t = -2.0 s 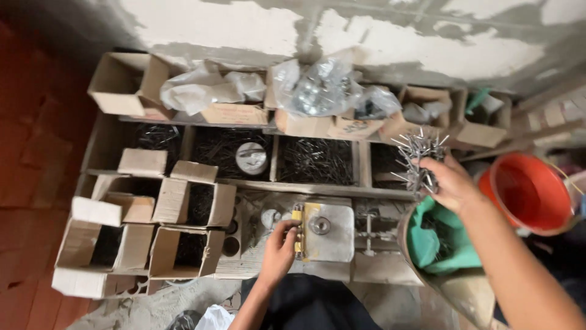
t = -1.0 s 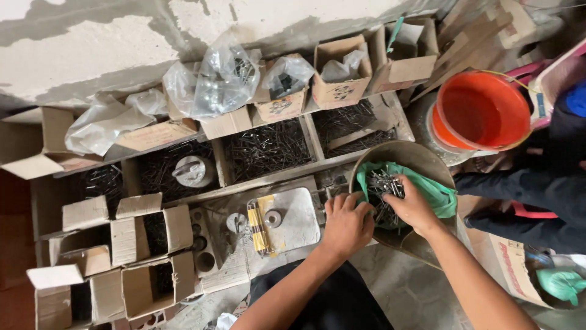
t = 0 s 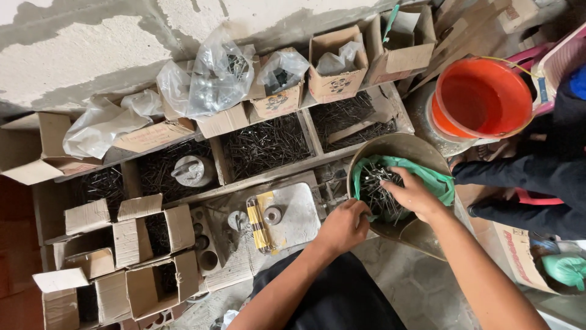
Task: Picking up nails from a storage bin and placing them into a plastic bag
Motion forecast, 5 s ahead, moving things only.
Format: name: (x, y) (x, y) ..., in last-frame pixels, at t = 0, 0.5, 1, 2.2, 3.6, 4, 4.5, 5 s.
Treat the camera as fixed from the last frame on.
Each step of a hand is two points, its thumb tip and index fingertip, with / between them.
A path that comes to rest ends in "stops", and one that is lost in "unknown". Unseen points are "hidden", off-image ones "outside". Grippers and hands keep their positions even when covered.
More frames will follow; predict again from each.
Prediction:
left hand: (364, 217)/(369, 214) (365, 225)/(367, 216) (361, 228)/(363, 217) (363, 224)/(364, 215) (359, 203)/(363, 182) (363, 191)/(366, 176) (367, 189)/(356, 172) (370, 192)/(365, 176)
right hand: (377, 180)/(387, 169) (395, 164)/(406, 162) (397, 211)/(402, 214) (382, 219)/(390, 216) (441, 167)/(436, 161) (432, 162)/(431, 161) (446, 168)/(430, 163) (438, 169)/(431, 171)

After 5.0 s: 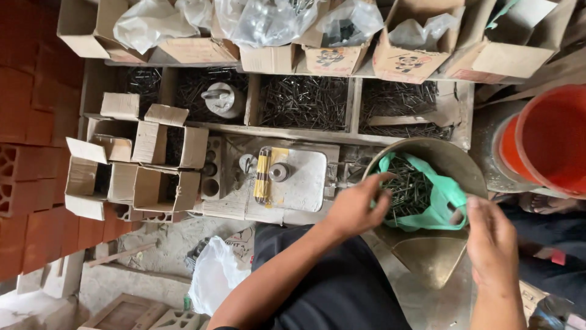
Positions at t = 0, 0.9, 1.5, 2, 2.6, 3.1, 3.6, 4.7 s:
green plastic bag: (418, 192) (392, 193) (392, 193) (392, 193) (392, 193) (392, 193) (398, 192) (420, 204)
small round metal weight: (278, 171) (271, 171) (195, 193) (202, 191) stops
left hand: (386, 193)/(389, 174) (282, 185)/(272, 165) (208, 195)/(191, 189) (212, 194)/(197, 189) (234, 184)/(225, 172) (358, 187)/(355, 169) (387, 201)/(376, 190) (389, 191)/(384, 193)
right hand: (475, 202)/(466, 199) (280, 227)/(289, 205) (289, 228)/(297, 205) (292, 223)/(299, 202) (269, 207)/(278, 183) (472, 236)/(505, 234) (420, 188)/(426, 193) (515, 216)/(504, 228)

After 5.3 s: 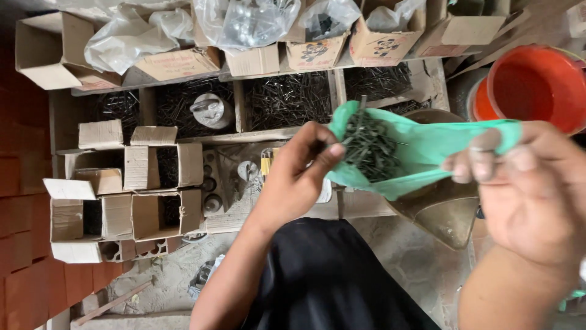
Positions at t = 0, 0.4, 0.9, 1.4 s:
green plastic bag: (394, 151) (294, 167) (293, 179) (294, 178)
left hand: (341, 148)/(334, 155) (263, 172)/(263, 175) (262, 193)/(262, 197) (255, 195)/(254, 202)
right hand: (517, 162)/(494, 160) (339, 165)/(326, 164) (336, 188)/(324, 191) (424, 184)/(439, 190)

